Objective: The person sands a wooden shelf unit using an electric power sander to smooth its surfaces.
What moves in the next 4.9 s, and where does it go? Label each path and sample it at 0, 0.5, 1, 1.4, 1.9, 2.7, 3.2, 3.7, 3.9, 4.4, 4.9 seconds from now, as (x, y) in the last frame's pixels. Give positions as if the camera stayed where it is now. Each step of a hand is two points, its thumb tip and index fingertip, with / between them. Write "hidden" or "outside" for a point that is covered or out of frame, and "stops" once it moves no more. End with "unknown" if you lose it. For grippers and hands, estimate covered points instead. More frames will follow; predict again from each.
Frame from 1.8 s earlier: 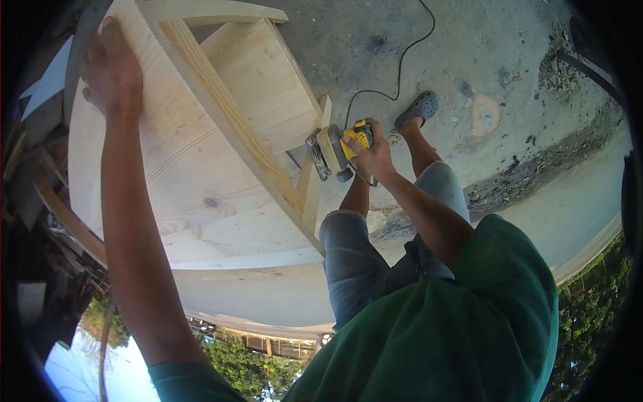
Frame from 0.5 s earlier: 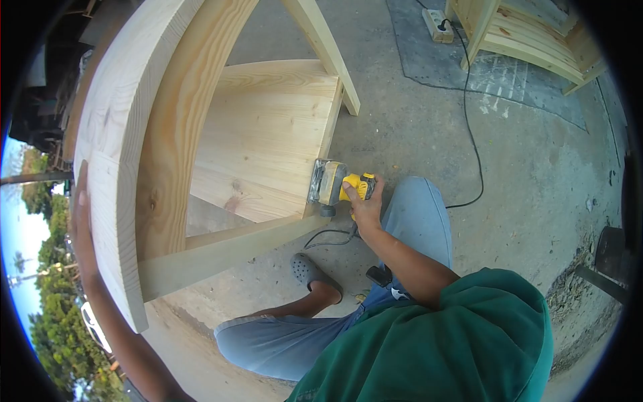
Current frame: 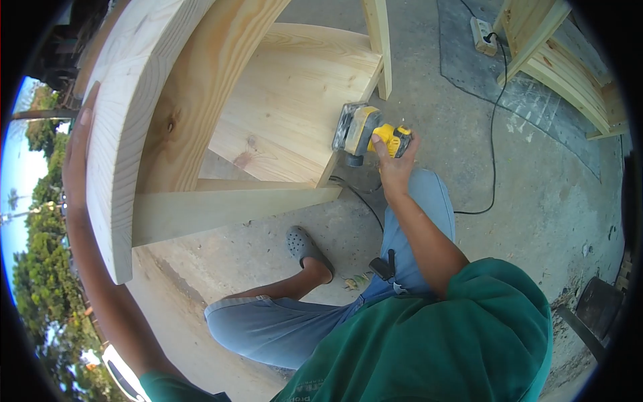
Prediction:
yellow and black power sander: (370, 135) (351, 178) (342, 176) (376, 89) (363, 75) (314, 102) (311, 173) (372, 78) (355, 84) (347, 133) (233, 183)
left hand: (87, 107)/(92, 89) (81, 116)/(95, 93) (84, 112)/(95, 91) (82, 115)/(93, 91) (82, 113)/(96, 91) (96, 99)/(104, 85) (99, 87)/(110, 81) (97, 78)/(102, 72) stops
right hand: (373, 138)/(403, 132) (347, 191)/(382, 170) (346, 196)/(366, 170) (388, 104)/(394, 66) (374, 81)/(360, 40) (315, 104)/(297, 62) (325, 188)/(307, 143) (380, 87)/(379, 41) (360, 89)/(346, 45) (354, 144)/(370, 94) (262, 219)/(316, 159)

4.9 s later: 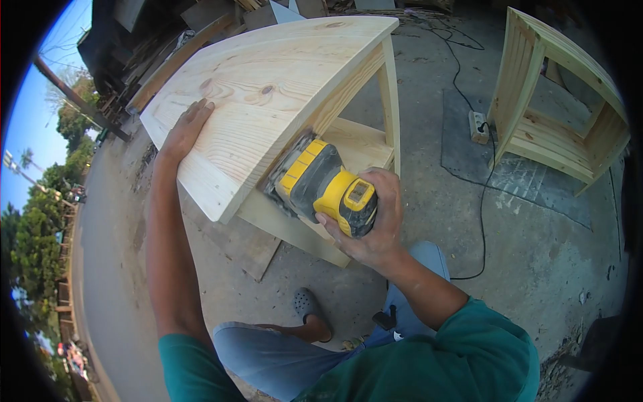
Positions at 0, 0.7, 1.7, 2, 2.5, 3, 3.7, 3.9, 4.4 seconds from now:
yellow and black power sander: (321, 185) (307, 200) (278, 209) (305, 176) (374, 106) (416, 52) (407, 67) (398, 80) (313, 230)
right hand: (323, 215)/(362, 173) (311, 232)/(343, 189) (294, 237)/(336, 191) (312, 212)/(365, 157) (375, 125)/(422, 84) (421, 53)/(447, 45) (418, 58)/(439, 66) (409, 74)/(432, 81) (317, 257)/(358, 211)

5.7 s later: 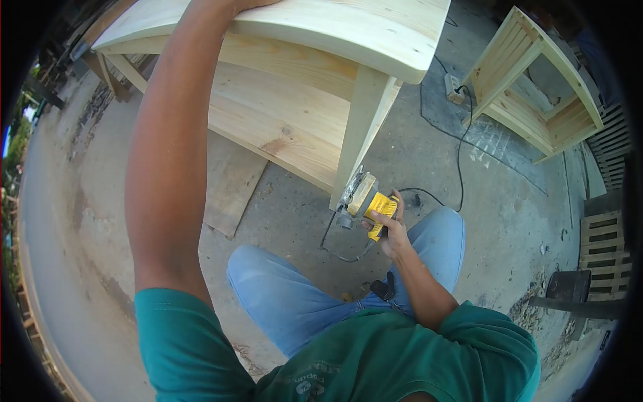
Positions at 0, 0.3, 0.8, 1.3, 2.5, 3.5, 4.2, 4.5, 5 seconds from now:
yellow and black power sander: (366, 201) (409, 164) (417, 157) (419, 143) (357, 208) (362, 203) (357, 207) (376, 183) (357, 209)
pine table with lower shelf: (286, 80) (286, 80) (286, 80) (286, 80) (286, 80) (365, 77) (352, 53) (332, 47) (334, 47)
left hand: outside outside outside outside (333, 212)/(355, 187) outside outside outside outside
right hand: (375, 213)/(397, 189) (414, 188)/(454, 144) (433, 165)/(461, 145) (453, 146)/(464, 151) (366, 212)/(377, 211) (374, 203)/(384, 204) (367, 204)/(378, 208) (386, 182)/(398, 184) (369, 204)/(376, 209)

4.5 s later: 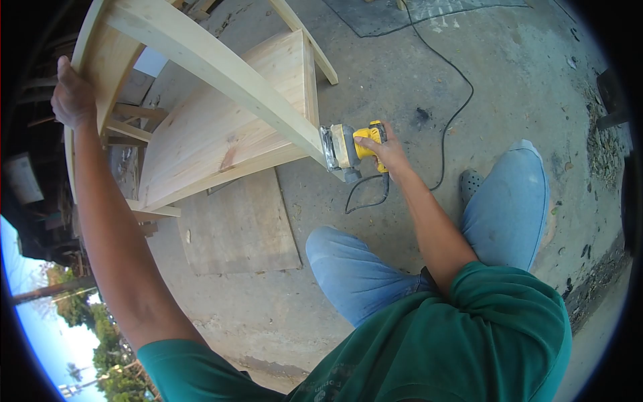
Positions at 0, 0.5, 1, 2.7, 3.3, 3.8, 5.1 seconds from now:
yellow and black power sander: (352, 146) (367, 173) (364, 155) hidden (326, 119) (329, 132) (358, 147)
pine table with lower shelf: (196, 100) (201, 97) (199, 108) hidden (188, 123) (193, 128) (197, 109)
left hand: (64, 61)/(73, 70) (66, 47)/(72, 60) (68, 44)/(89, 54) unknown
right hand: (356, 140)/(377, 126) (370, 163)/(386, 157) (365, 144)/(378, 135) unknown

